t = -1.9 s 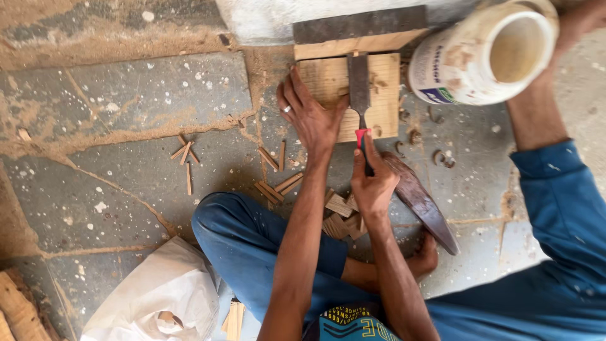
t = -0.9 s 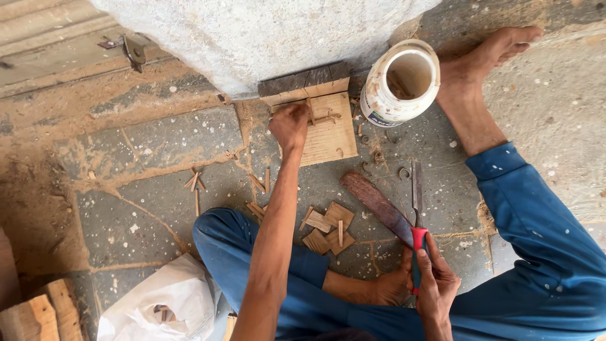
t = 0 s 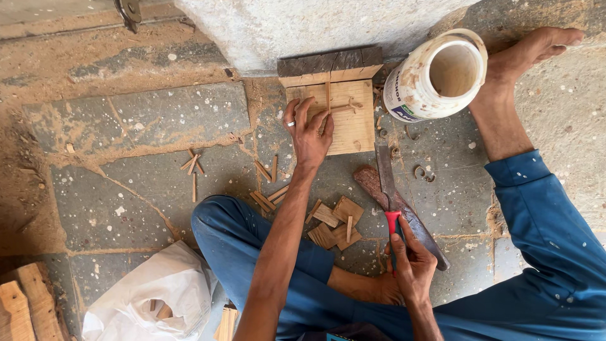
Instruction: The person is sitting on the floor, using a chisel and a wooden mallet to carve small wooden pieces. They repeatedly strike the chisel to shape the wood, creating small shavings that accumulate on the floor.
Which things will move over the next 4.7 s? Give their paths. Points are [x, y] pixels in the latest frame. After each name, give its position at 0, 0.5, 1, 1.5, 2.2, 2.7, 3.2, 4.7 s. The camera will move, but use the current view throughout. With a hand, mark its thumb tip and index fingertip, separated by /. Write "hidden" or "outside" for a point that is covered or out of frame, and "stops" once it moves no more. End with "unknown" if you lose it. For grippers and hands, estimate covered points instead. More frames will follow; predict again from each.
red-handled chisel: [390, 201] [371, 178] [354, 167] [352, 167] [345, 144] [359, 132] [400, 205] [396, 215]
thin wooden peg: [329, 98] [208, 199] stops
left hand: [334, 119]/[328, 115] [338, 123]/[299, 100] [338, 124]/[298, 103] [339, 124]/[293, 107] [340, 121]/[288, 100] [342, 112]/[285, 94] [329, 121]/[310, 99] [199, 135]/[195, 133]
right hand: [394, 238]/[401, 220] [375, 214]/[383, 196] [358, 198]/[363, 183] [350, 200]/[356, 182] [342, 174]/[347, 155] [359, 162]/[371, 145] [400, 235]/[411, 217] [401, 246]/[405, 227]

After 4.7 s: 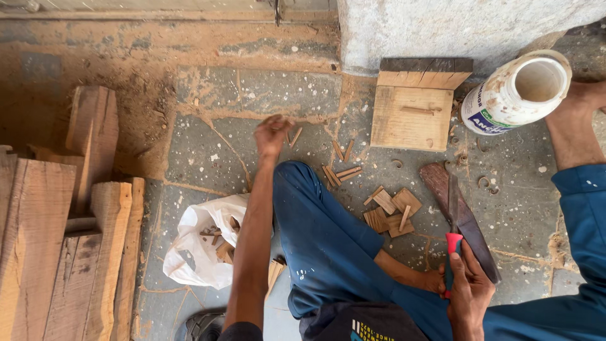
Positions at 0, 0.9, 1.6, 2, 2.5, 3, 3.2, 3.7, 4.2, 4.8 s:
red-handled chisel: [454, 227] [474, 243] [467, 234] [464, 236] [461, 238] stops
thin wooden peg: [338, 150] [339, 157] [346, 148] [345, 136] stops
thin wooden peg: [348, 151] [348, 151] [348, 151] [348, 151] [358, 146] [358, 143] [357, 143] [359, 143] [356, 150] [356, 150]
small wooden peg: [348, 171] [348, 171] [348, 171] [348, 171] [348, 171] [348, 171] [348, 171] [348, 171] [358, 170] [358, 155]
left hand: [293, 118]/[290, 116] [338, 143]/[337, 147] [344, 140]/[347, 141] [335, 136]/[334, 129] [357, 148]/[357, 144] [355, 144]/[357, 143] [355, 144]/[355, 144] [357, 146]/[356, 144] [353, 173]/[354, 167] [352, 151]/[356, 149]
right hand: [454, 256]/[460, 242] [473, 272]/[480, 257] [468, 262]/[474, 246] [468, 266]/[473, 250] [464, 265]/[469, 250] stops

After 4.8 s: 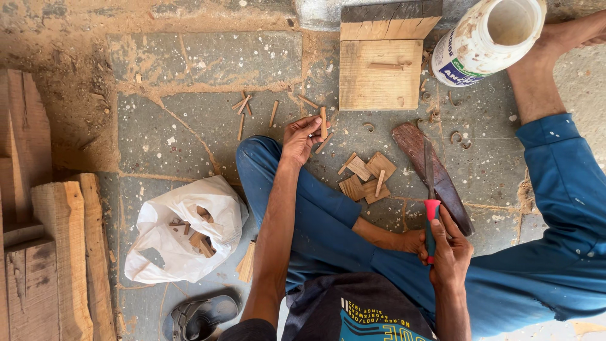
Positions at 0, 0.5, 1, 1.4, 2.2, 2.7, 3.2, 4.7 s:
red-handled chisel: [431, 194] [432, 194] [426, 193] [436, 200] [403, 143] [421, 199] [489, 198] [392, 141]
small wooden peg: [324, 122] [318, 116] hidden hidden [395, 67] [395, 67] [392, 64] [388, 66]
left hand: [319, 118]/[323, 115] [320, 119]/[318, 107] [355, 99]/[352, 89] [401, 59]/[394, 58] [395, 96]/[352, 59] [394, 91]/[353, 55] [401, 71]/[386, 74] [382, 98]/[348, 60]
right hand: [435, 222]/[439, 205] [436, 221]/[440, 206] [430, 221]/[433, 204] [439, 231]/[444, 215] [399, 177]/[413, 162] [423, 227]/[432, 212] [473, 229]/[490, 218] [386, 171]/[396, 156]

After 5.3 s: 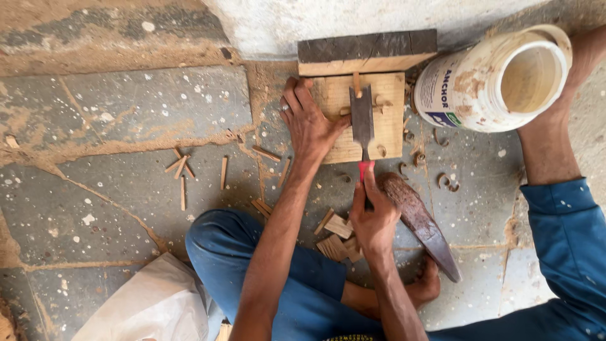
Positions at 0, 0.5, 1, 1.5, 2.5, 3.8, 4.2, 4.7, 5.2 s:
red-handled chisel: [365, 152] [399, 152] [418, 212] [385, 191] [364, 173] [405, 218] [416, 218] [428, 221] [416, 221]
small wooden peg: [357, 84] [357, 84] [348, 88] [349, 91] [354, 92] [354, 92] [346, 89] [339, 90] [351, 81]
left hand: [358, 115]/[308, 80] [360, 121]/[309, 79] [350, 108]/[341, 104] [344, 115]/[311, 87] [352, 119]/[318, 86] [349, 110]/[336, 99] [329, 82]/[330, 70] [305, 87]/[336, 84] [339, 92]/[341, 88]
right hand: [361, 185]/[370, 167] [400, 194]/[408, 171] [417, 248]/[426, 228] [386, 231]/[396, 209] [357, 207]/[367, 183] [406, 254]/[413, 231] [416, 258]/[425, 236] [428, 258]/[435, 238] [417, 259]/[424, 237]

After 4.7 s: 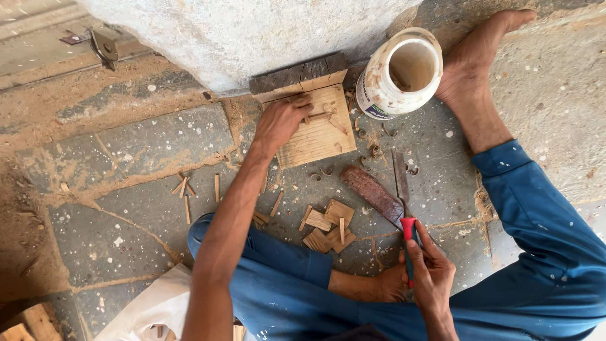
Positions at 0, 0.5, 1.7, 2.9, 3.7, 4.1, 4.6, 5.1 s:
red-handled chisel: [405, 209] [395, 211] [398, 212] [338, 173] [373, 178] [411, 214] [411, 206] [394, 212]
small wooden peg: [306, 110] [312, 100] [300, 101] [321, 109] [321, 109] [310, 96] [258, 134] [207, 172]
left hand: [283, 114]/[308, 107] [310, 112]/[311, 109] [304, 99]/[300, 108] [325, 135]/[263, 113] [327, 137]/[265, 112] [312, 101]/[307, 98] [251, 153]/[248, 149] [214, 164]/[210, 164]
right hand: [410, 243]/[416, 225] [400, 246]/[406, 226] [403, 248]/[410, 228] [339, 203]/[344, 185] [374, 212]/[385, 191] [411, 250]/[421, 230] [411, 244]/[419, 220] [398, 246]/[404, 222]

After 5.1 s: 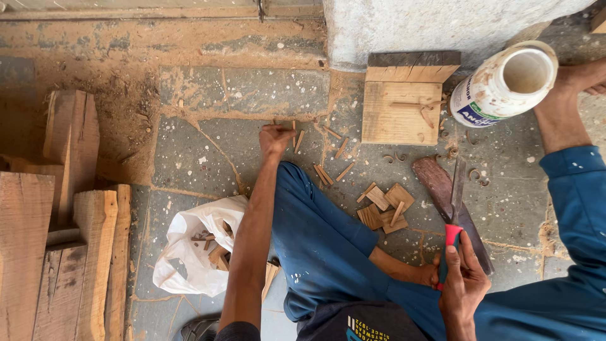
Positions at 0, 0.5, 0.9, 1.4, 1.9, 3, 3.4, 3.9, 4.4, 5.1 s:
red-handled chisel: [454, 218] [455, 218] [471, 225] [488, 234] [482, 235] [426, 186] [418, 169] [415, 168] [413, 168] [417, 140]
small wooden peg: [325, 174] [325, 174] [325, 177] [337, 152] [370, 118] [413, 98] [413, 98] [413, 98] [413, 98] hidden
left hand: [298, 130]/[293, 130] [260, 128]/[254, 122] [314, 163]/[307, 159] [333, 147]/[332, 142] [360, 123]/[360, 120] [403, 128]/[368, 94] [411, 131]/[375, 96] [406, 131]/[372, 95] [408, 131]/[374, 96] [411, 131]/[372, 99]
right hand: [450, 249]/[461, 231] [451, 249]/[461, 233] [466, 256]/[478, 239] [481, 264]/[494, 248] [476, 265]/[488, 249] [423, 218]/[437, 202] [414, 195]/[426, 182] [411, 193]/[421, 181] [405, 193]/[416, 180] [413, 164]/[423, 151]

